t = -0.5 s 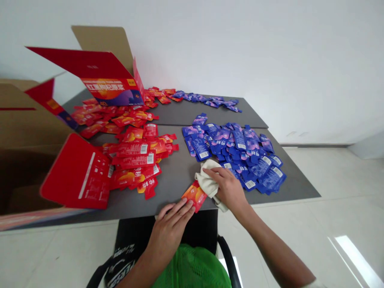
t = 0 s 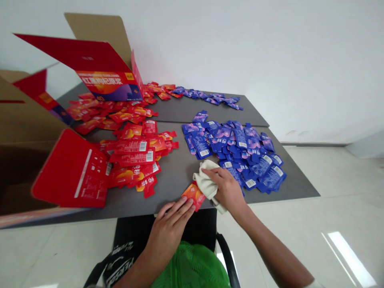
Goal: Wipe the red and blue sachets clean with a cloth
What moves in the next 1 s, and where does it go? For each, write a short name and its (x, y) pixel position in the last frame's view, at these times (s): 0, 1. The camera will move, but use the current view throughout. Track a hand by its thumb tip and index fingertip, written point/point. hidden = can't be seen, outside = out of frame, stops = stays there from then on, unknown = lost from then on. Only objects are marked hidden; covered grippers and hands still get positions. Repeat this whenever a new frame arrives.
cream cloth: (207, 182) (230, 203)
red sachet: (193, 196) (203, 185)
left hand: (186, 217)/(197, 209) (205, 195)/(202, 177)
right hand: (212, 182)/(202, 171) (232, 200)/(234, 189)

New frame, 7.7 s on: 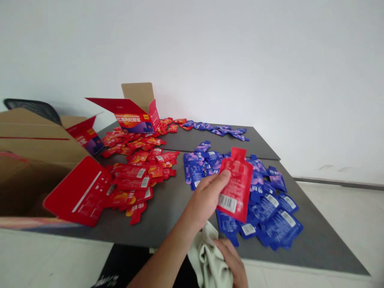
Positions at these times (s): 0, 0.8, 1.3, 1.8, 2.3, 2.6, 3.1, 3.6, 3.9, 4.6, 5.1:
cream cloth: (210, 261) (209, 265) (209, 265) (209, 265) (208, 263) (213, 256) (174, 216) (168, 232) (177, 208) (163, 238) (174, 213)
red sachet: (235, 186) (166, 225) (172, 224) (172, 219) (171, 220) (170, 220) (167, 230) (176, 202) (168, 226) (177, 202) (167, 228)
left hand: (231, 170)/(234, 185) (161, 216)/(162, 203) (162, 223)/(164, 203) (173, 246)/(179, 236) (161, 258)/(169, 247) (159, 261)/(169, 252) (162, 252)/(171, 248) (162, 250)/(168, 252) (162, 250)/(170, 247) (160, 252)/(167, 253) (161, 251)/(170, 247)
right hand: (214, 252)/(208, 243) (214, 257)/(210, 240) (213, 256)/(210, 240) (211, 258)/(209, 240) (213, 256)/(210, 239) (217, 247)/(217, 228) (178, 216)/(167, 205) (169, 231)/(158, 221) (179, 209)/(171, 196) (168, 235)/(157, 221) (178, 213)/(167, 199)

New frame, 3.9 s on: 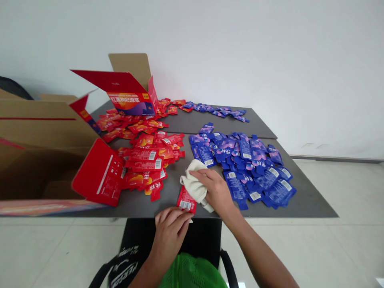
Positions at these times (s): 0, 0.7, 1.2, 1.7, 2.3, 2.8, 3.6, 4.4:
cream cloth: (196, 183) (187, 208) (194, 188) (191, 182) (191, 190) (223, 207) (229, 213) (193, 207)
red sachet: (187, 199) (192, 179) (186, 201) (187, 199) (186, 202) (190, 193) (194, 186) (201, 183)
left hand: (186, 217)/(193, 214) (184, 219)/(190, 220) (185, 219)/(192, 215) (185, 218)/(193, 214) (185, 218)/(193, 214) (190, 192)/(189, 181) (195, 186)/(202, 188) (189, 225)/(194, 220)
right hand: (197, 184)/(189, 173) (190, 206)/(179, 195) (197, 188)/(186, 176) (196, 182)/(185, 173) (193, 189)/(183, 179) (222, 201)/(219, 190) (228, 209)/(224, 200) (199, 202)/(188, 193)

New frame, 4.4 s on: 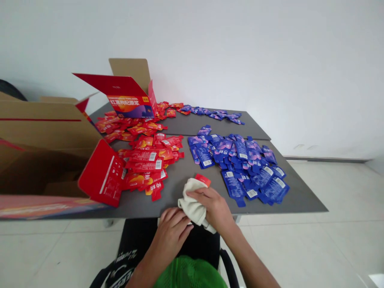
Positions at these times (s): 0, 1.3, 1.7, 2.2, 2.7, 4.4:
cream cloth: (194, 205) (199, 189) (194, 204) (193, 206) (224, 197) (226, 206)
red sachet: (200, 182) (192, 200) (201, 181) (200, 181) (198, 188) hidden
left hand: (190, 223)/(195, 219) (188, 221)/(197, 214) (187, 220)/(195, 217) (188, 219)/(194, 219) (196, 209)/(197, 196) (150, 162)/(155, 158)
right hand: (199, 200)/(189, 192) (203, 188)/(194, 179) (196, 203)/(186, 194) (196, 205)/(187, 195) (224, 191)/(223, 181) (228, 210)/(227, 196)

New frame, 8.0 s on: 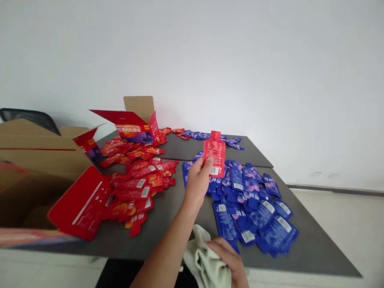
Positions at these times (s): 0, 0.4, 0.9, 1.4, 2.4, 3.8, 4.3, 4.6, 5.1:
cream cloth: hidden (215, 281) (209, 258) (210, 254) (177, 223) (179, 219) (175, 230) (175, 235) (182, 216)
red sachet: (214, 156) (188, 252) (168, 231) (173, 231) (169, 243) (168, 240) (165, 246) (164, 242) (168, 237)
left hand: (211, 158)/(215, 158) (183, 246)/(192, 241) (165, 232)/(161, 210) (168, 275)/(177, 259) (158, 272)/(172, 265) (158, 273)/(171, 263) stops

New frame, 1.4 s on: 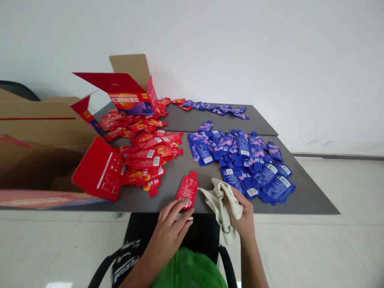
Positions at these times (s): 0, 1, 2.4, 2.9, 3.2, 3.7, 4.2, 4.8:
cream cloth: (223, 205) (192, 183) (192, 181) (190, 189) (191, 192) (195, 178) (193, 178) (223, 207)
red sachet: (188, 190) (185, 199) (185, 197) (182, 201) (181, 198) (184, 195) (184, 194) (191, 193)
left hand: (188, 220)/(194, 209) (180, 218)/(190, 214) (179, 219)/(190, 212) (178, 219)/(189, 212) (178, 219)/(188, 214) (178, 219)/(189, 212) (178, 219)/(189, 212) (194, 180)/(188, 166)
right hand: (224, 197)/(223, 186) (193, 185)/(183, 175) (194, 183)/(185, 175) (192, 190)/(181, 181) (193, 192)/(182, 182) (197, 179)/(187, 170) (198, 178)/(189, 169) (224, 202)/(224, 191)

